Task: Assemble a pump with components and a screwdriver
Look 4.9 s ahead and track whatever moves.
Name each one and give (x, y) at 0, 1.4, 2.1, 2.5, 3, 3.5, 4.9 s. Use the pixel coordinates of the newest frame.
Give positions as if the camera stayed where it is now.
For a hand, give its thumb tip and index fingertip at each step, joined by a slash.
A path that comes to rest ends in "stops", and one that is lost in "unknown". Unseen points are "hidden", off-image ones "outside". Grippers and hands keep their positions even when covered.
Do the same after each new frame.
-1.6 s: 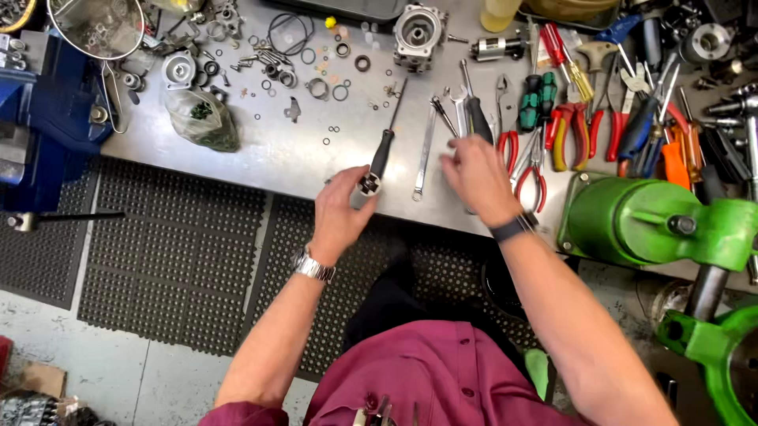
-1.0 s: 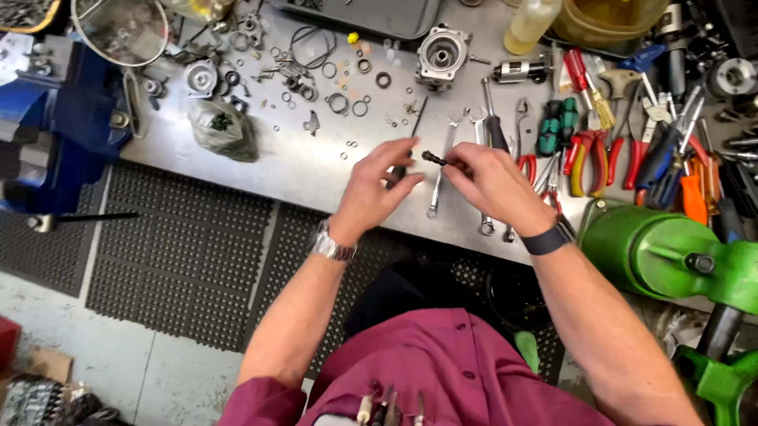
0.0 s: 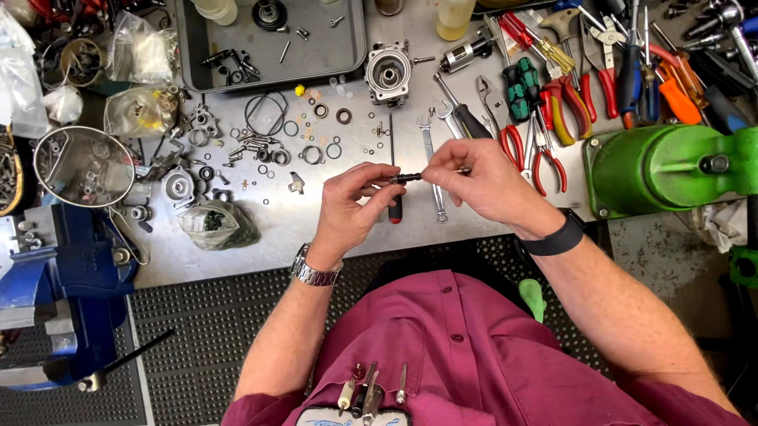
dark slim metal shaft: (415, 176) (408, 187) (414, 180) (425, 176) (408, 170) hidden (439, 177)
left hand: (398, 188)/(398, 170) (396, 195)/(395, 178) (374, 204)/(372, 188) (349, 236)/(345, 221) (301, 249)/(301, 238) (250, 212)/(256, 206) (412, 187)/(417, 180)
right hand: (424, 172)/(425, 173) (422, 185)/(421, 184) (418, 183)/(426, 183) (421, 179)/(432, 180) (405, 177)/(420, 179) (347, 175)/(354, 170) (420, 188)/(417, 180)

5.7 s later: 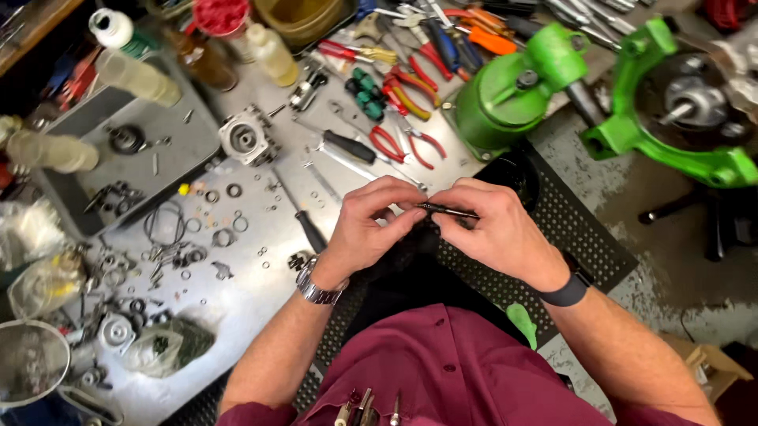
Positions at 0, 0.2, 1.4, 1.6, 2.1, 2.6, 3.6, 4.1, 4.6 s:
dark slim metal shaft: (448, 211) (486, 209) (641, 128) (638, 129) (639, 131) (640, 133) (651, 122) (663, 111) (663, 111)
left hand: (425, 211)/(426, 195) (476, 213)/(481, 197) (727, 115)/(718, 110) (719, 119)/(710, 113) (721, 119)/(708, 116) (722, 117)/(713, 117) (747, 101)/(732, 94) (375, 245)/(362, 246) (304, 261)/(283, 259)
right hand: (442, 215)/(424, 202) (502, 213)/(489, 198) outside outside outside outside outside outside unknown

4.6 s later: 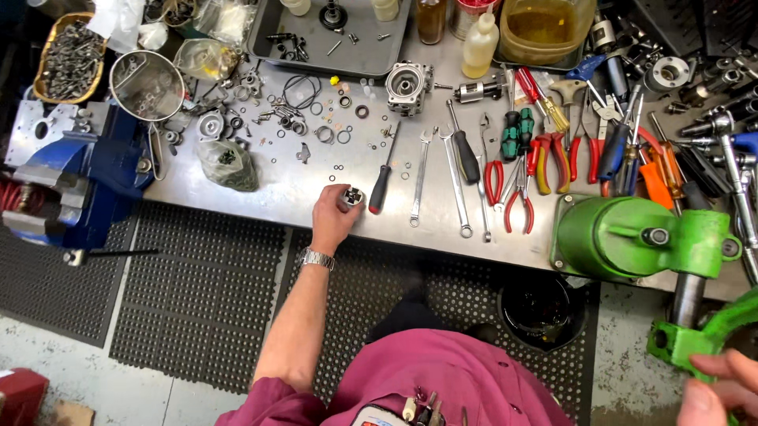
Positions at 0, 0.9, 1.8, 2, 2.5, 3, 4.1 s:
cylindrical metal pump rotor with slotted top: (352, 198) (424, 144) (358, 187) (354, 188) (345, 184) stops
left hand: (361, 203)/(351, 188) (429, 156)/(421, 146) (356, 194)/(353, 177) (348, 192)/(347, 175) (339, 167)/(351, 173) (339, 174)/(344, 180) (321, 177)/(333, 177)

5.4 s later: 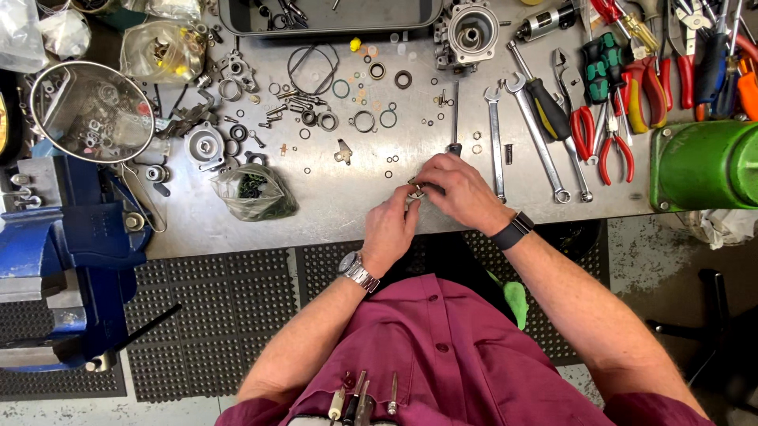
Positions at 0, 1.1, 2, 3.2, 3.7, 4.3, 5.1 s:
cylindrical metal pump rotor with slotted top: (416, 193) (403, 211) (419, 185) (420, 182) (417, 183) (413, 204) (407, 211)
black screwdriver with red end: (455, 149) (455, 149) (455, 149) (457, 163) (589, 149) (594, 142) (594, 142)
left hand: (415, 204)/(414, 190) (403, 209)/(418, 184) (414, 202)/(419, 193) (422, 194)/(420, 185) (420, 195)/(419, 183) (418, 177)/(437, 170) (407, 182)/(426, 186)
right hand: (423, 190)/(418, 183) (414, 210)/(404, 198) (435, 192)/(430, 180) (453, 167)/(469, 144) (574, 155)/(591, 137) (429, 205)/(425, 178) (426, 203)/(426, 191)

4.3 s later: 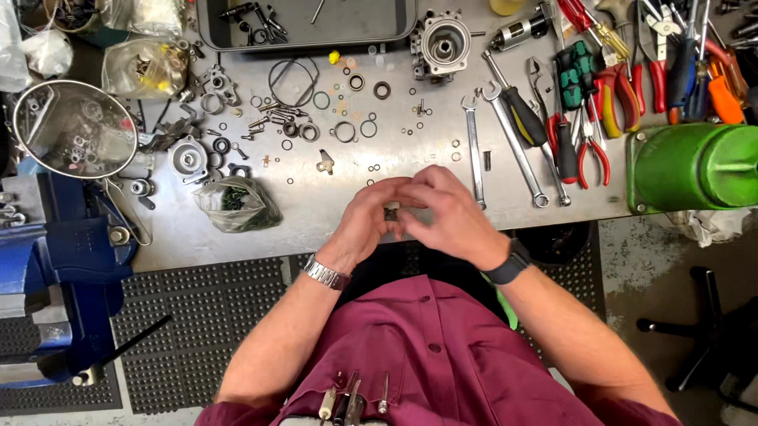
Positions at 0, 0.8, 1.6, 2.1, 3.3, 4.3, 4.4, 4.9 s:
cylindrical metal pump rotor with slotted top: (391, 214) (386, 220) (397, 196) (399, 195) (377, 205) (400, 192) stops
left hand: (393, 188)/(413, 180) (384, 193)/(403, 196) (401, 209)/(393, 185) (402, 209)/(396, 184) (339, 172)/(385, 166) (399, 209)/(387, 194) (408, 211)/(385, 183) (401, 206)/(398, 178)
right hand: (405, 215)/(399, 189) (402, 214)/(401, 201) (408, 195)/(400, 186) (408, 198)/(403, 189) (375, 215)/(373, 199) (418, 202)/(421, 192) (417, 200)/(419, 191) (410, 193)/(409, 187)

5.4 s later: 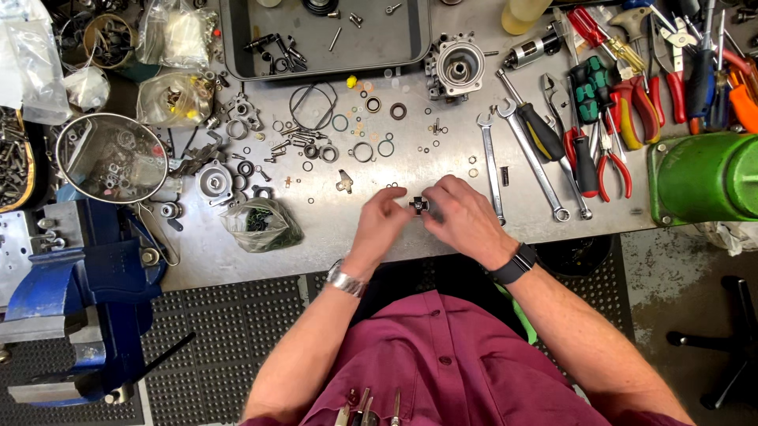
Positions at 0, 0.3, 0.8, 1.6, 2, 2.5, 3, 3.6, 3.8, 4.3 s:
cylindrical metal pump rotor with slotted top: (419, 205) (398, 223) (405, 224) (417, 206) (417, 208) (416, 209) (415, 208) (416, 208) stops
left hand: (410, 209)/(407, 192) (351, 186)/(412, 187) (421, 235)/(423, 199) (417, 224)/(415, 189) (420, 218)/(421, 204) (420, 218)/(417, 205) (420, 218)/(417, 206) (421, 217)/(418, 203) (421, 217)/(419, 194) (429, 220)/(418, 197)
right hand: (424, 213)/(427, 201) (410, 229)/(405, 214) (427, 214)/(424, 213) (425, 205)/(421, 200) (425, 210)/(423, 206) (424, 212)/(432, 215) (423, 210)/(425, 210) (424, 206)/(427, 201) (493, 178)/(492, 170) (512, 181)/(519, 181)

